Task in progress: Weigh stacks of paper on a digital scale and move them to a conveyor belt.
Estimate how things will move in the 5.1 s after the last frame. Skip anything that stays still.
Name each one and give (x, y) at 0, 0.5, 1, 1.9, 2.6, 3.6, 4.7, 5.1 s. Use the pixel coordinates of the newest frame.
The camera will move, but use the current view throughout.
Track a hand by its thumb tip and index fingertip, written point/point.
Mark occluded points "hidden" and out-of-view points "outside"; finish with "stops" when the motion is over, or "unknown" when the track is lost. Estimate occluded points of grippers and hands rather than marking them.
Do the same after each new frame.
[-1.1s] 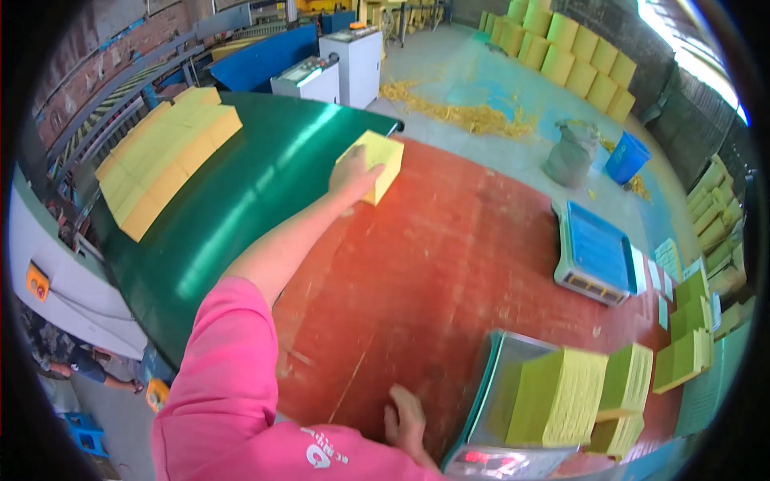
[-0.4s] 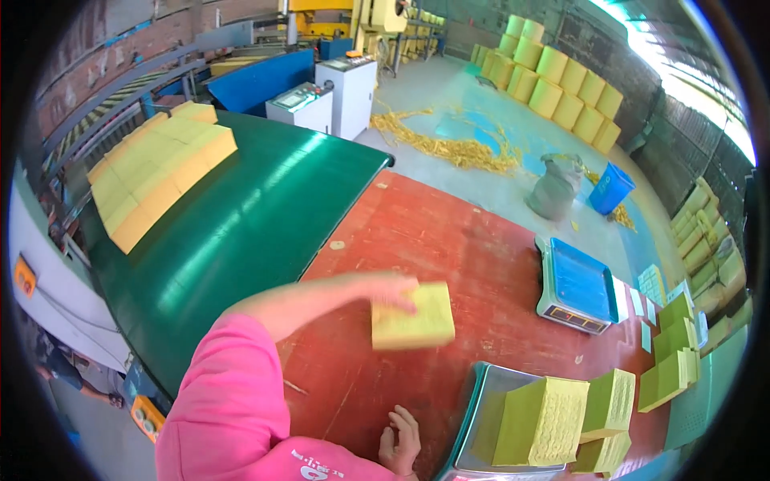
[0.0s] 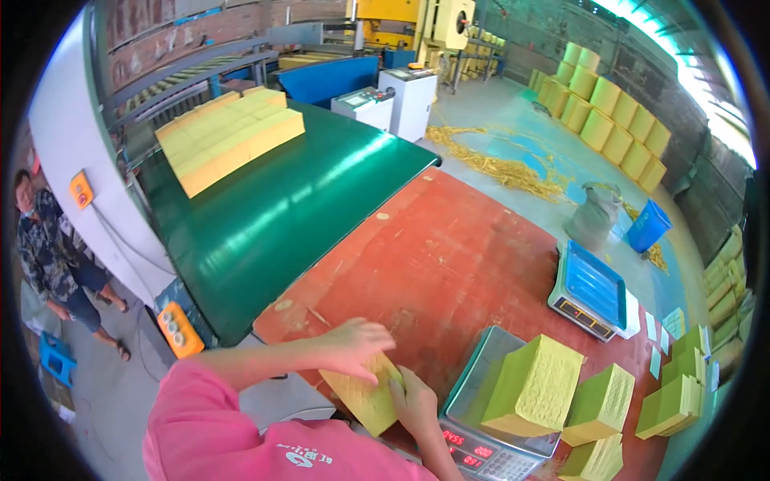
yellow paper stack: (365, 392) (341, 391) (378, 395) (570, 364) (560, 357) (554, 356) (554, 356) (543, 378)
yellow paper stack: (533, 387) (533, 387) (533, 387) (533, 387) (533, 387) (533, 387) (533, 387) (495, 430)
left hand: (369, 384)/(389, 349) (320, 405)/(332, 396) (335, 407)/(359, 390) (573, 345)/(562, 339) (557, 328)/(547, 326) (355, 350)/(378, 354) (493, 307)/(500, 325) (542, 337)/(533, 338)
right hand: (394, 382)/(402, 366) (364, 405)/(378, 393) (452, 436)/(459, 404) (595, 373)/(579, 371) (588, 371)/(576, 362) (569, 461)/(557, 439) (570, 404)/(559, 386) (527, 426)/(539, 405)

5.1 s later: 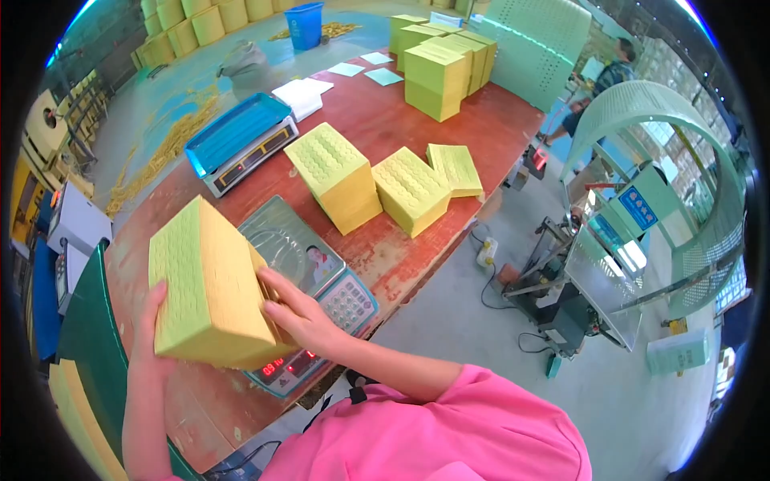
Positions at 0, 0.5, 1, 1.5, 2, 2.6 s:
yellow paper stack: (205, 283) (220, 295) (395, 90) (406, 86) (425, 74) (442, 70)
yellow paper stack: (265, 337) (287, 320) (446, 119) (424, 118) (441, 105) (440, 105)
left hand: (157, 280)/(179, 272) (166, 308)/(190, 298) (327, 107)/(343, 102) (387, 82)/(388, 95) (406, 81)/(394, 89) (355, 219)/(350, 212)
right hand: (272, 301)/(267, 272) (304, 331)/(294, 338) (444, 136)/(426, 140) (427, 120)/(416, 127) (438, 139)/(437, 130) (414, 176)/(397, 166)

